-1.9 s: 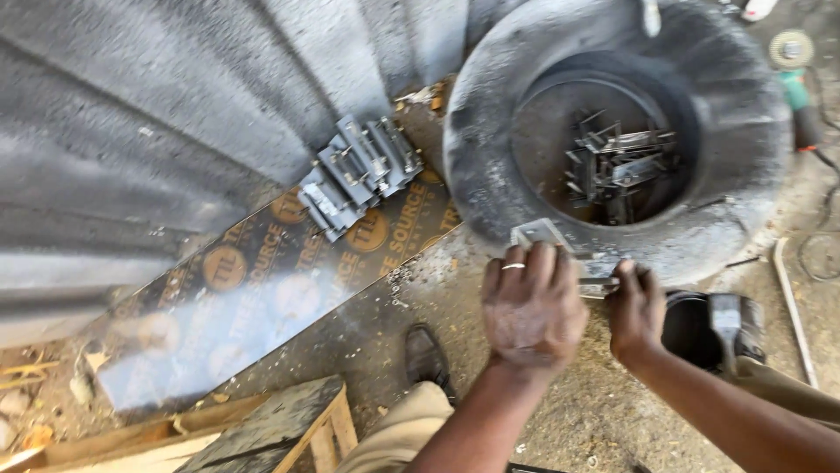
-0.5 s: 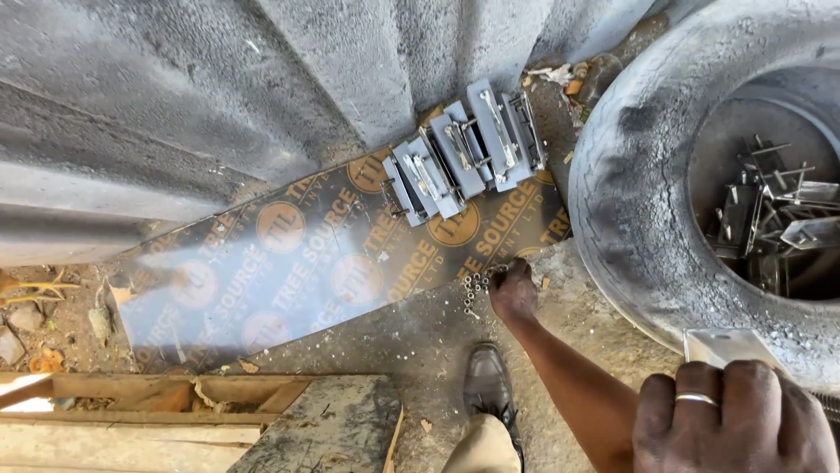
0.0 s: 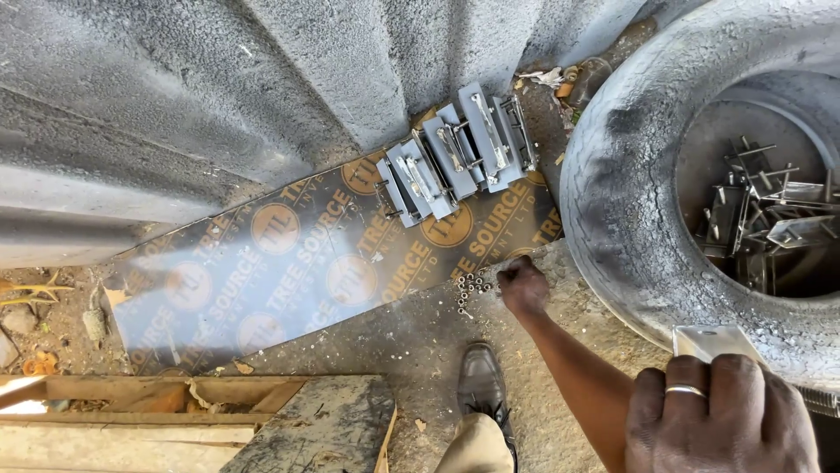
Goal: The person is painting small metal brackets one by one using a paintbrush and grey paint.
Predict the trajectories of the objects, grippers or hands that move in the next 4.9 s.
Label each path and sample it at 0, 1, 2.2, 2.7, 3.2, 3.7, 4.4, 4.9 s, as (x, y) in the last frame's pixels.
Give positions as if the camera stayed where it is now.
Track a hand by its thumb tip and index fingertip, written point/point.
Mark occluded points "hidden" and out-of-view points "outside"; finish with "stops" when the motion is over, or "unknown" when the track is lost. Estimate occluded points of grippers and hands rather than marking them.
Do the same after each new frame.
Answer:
grey metal bracket with bolts: (713, 347) (822, 314) outside outside outside outside outside outside
handful of small steel nuts: (504, 277) outside outside hidden hidden hidden hidden hidden
left hand: (738, 362)/(753, 389) (809, 347)/(830, 351) outside outside outside outside outside outside
right hand: (506, 272)/(512, 270) outside outside outside outside outside outside outside

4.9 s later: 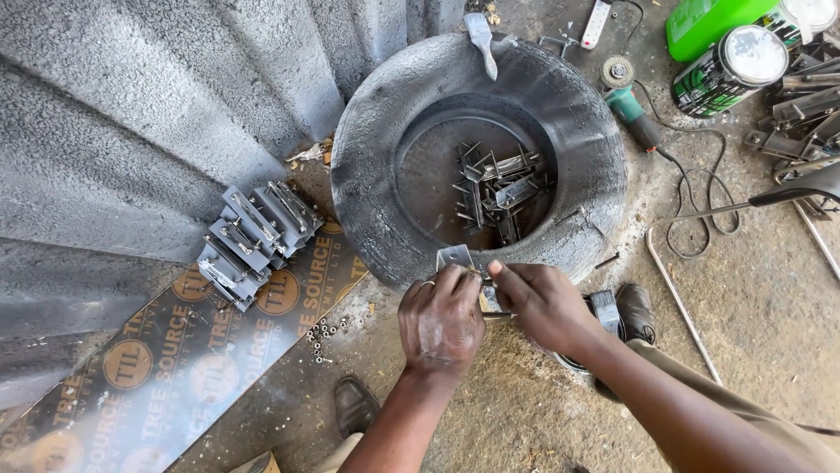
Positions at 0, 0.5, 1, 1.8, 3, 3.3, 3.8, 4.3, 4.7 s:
grey metal bracket with bolts: (462, 264) (458, 263) (450, 264) (474, 275) (471, 293) (471, 293) (476, 293) (474, 293) (471, 301)
handful of small steel nuts: hidden hidden hidden hidden (513, 287) (512, 291) (507, 294) (503, 297) (499, 300)
left hand: (466, 289)/(474, 285) (464, 283)/(469, 288) (455, 280)/(457, 277) (473, 303)/(476, 303) (469, 307)/(471, 305) (467, 310)/(469, 308) (474, 314)/(476, 314) (466, 313)/(468, 314) (464, 321)/(465, 318)
right hand: (494, 268)/(507, 315) (488, 291)/(489, 281) (498, 311)/(504, 313) (508, 271)/(491, 282) (496, 308)/(483, 300) (493, 309)/(487, 301) (488, 292)/(500, 319) (485, 286)/(488, 315) (489, 310)/(480, 313)

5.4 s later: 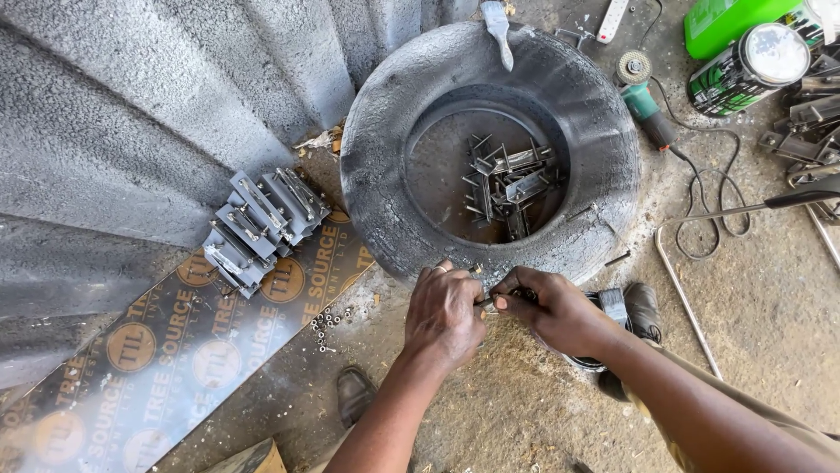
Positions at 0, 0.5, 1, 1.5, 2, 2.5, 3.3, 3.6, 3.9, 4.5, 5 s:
grey metal bracket with bolts: (480, 297) (480, 299) (480, 300) (487, 305) (489, 316) (491, 319) (487, 322) (494, 326) (500, 328) (503, 327) (499, 291)
left hand: (472, 312)/(475, 309) (470, 313)/(474, 310) (471, 313)/(476, 312) (484, 314)/(484, 314) (484, 311)/(485, 312) (490, 312)/(489, 311) (485, 308)/(487, 308) (490, 313)/(491, 314) (505, 316)/(492, 316) (509, 313)/(501, 306) (513, 305)/(504, 298)
right hand: (504, 311)/(499, 308) (502, 311)/(498, 306) (498, 306)/(499, 300) (502, 280)/(509, 313) (513, 294)/(520, 297) (535, 318)/(523, 318) (512, 297)/(501, 289) (511, 296)/(506, 297) (503, 298)/(515, 304) (549, 232)/(544, 265) (617, 242)/(624, 245)

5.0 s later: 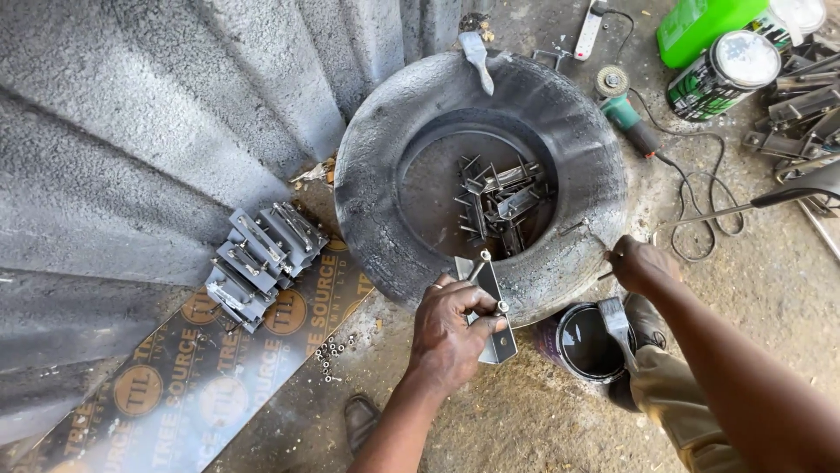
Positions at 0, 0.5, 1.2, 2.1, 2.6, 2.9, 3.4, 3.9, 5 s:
grey metal bracket with bolts: (490, 309) (486, 299) (486, 292) (482, 294) (487, 299) (492, 293) (490, 291) (501, 258) (518, 276)
square steel U-bolt: (597, 238) (556, 230) (512, 258) (499, 276) (495, 283) (497, 275) (498, 273) (519, 260) (525, 269)
left hand: (505, 322)/(495, 315) (500, 310)/(486, 305) (500, 305)/(488, 305) (498, 302)/(487, 303) (504, 311)/(494, 307) (498, 298)/(489, 300) (493, 297)/(484, 293) (430, 294)/(453, 287) (433, 259)/(442, 259)
right hand: (607, 250)/(615, 252) (560, 254)/(566, 268) (524, 291)/(530, 292) (507, 294)/(511, 295) (508, 280)/(504, 300) (511, 281)/(502, 300) (512, 280)/(515, 304) (527, 254)/(498, 266) (525, 275)/(503, 275)

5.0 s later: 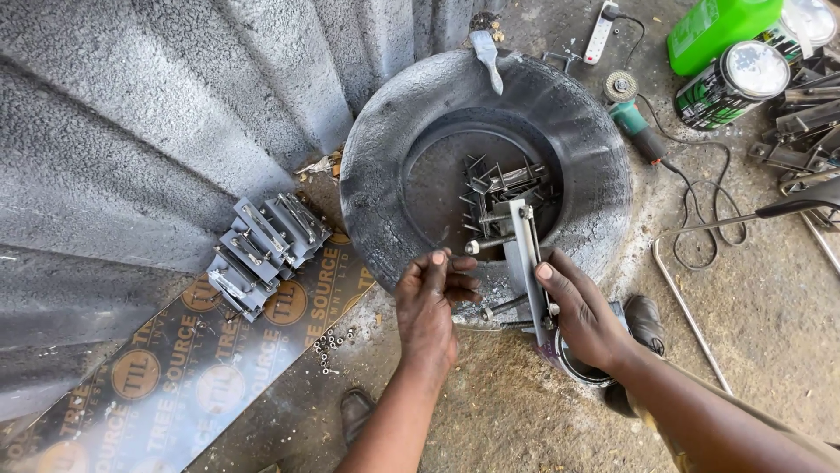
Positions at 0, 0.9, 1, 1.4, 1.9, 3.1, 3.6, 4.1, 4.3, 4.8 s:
grey metal bracket with bolts: (526, 273) (514, 291) (516, 291) (517, 287) (511, 290) (556, 333) (628, 431) outside (706, 454) (640, 369)
square steel U-bolt: (535, 265) (517, 281) (517, 279) (518, 276) (513, 281) (561, 325) (637, 416) outside (715, 439) (649, 356)
left hand: (441, 252)/(451, 252) (458, 260)/(448, 242) (465, 267)/(451, 241) (446, 258)/(458, 244) (440, 272)/(455, 263) (498, 307)/(498, 298) (593, 380)/(562, 388) (614, 427)/(634, 460) (631, 405)/(632, 411) (577, 326)/(586, 321)
right hand: (534, 272)/(511, 272) (522, 290)/(509, 295) (523, 289)/(511, 294) (526, 286)/(512, 292) (524, 284)/(515, 289) (573, 346)/(550, 339) (659, 428)/(630, 424) outside (725, 459)/(696, 464) (666, 368)/(637, 369)

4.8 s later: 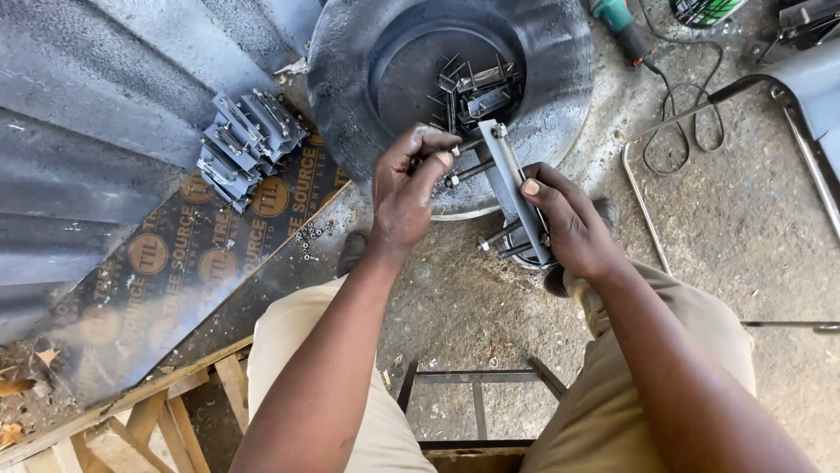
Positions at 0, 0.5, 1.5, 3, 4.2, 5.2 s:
grey metal bracket with bolts: (511, 192) (503, 193) (481, 209) (512, 165) (506, 173) (509, 166)
square steel U-bolt: (518, 180) (509, 184) (487, 200) (522, 155) stops
left hand: (449, 145)/(463, 146) (428, 146)/(441, 169) (427, 174)/(436, 194) (472, 202)/(471, 196) (465, 196)/(460, 187) (470, 201)/(479, 211)
right hand: (526, 186)/(512, 196) (512, 186)/(506, 189) (495, 199)/(486, 209) (524, 159)/(514, 174) stops

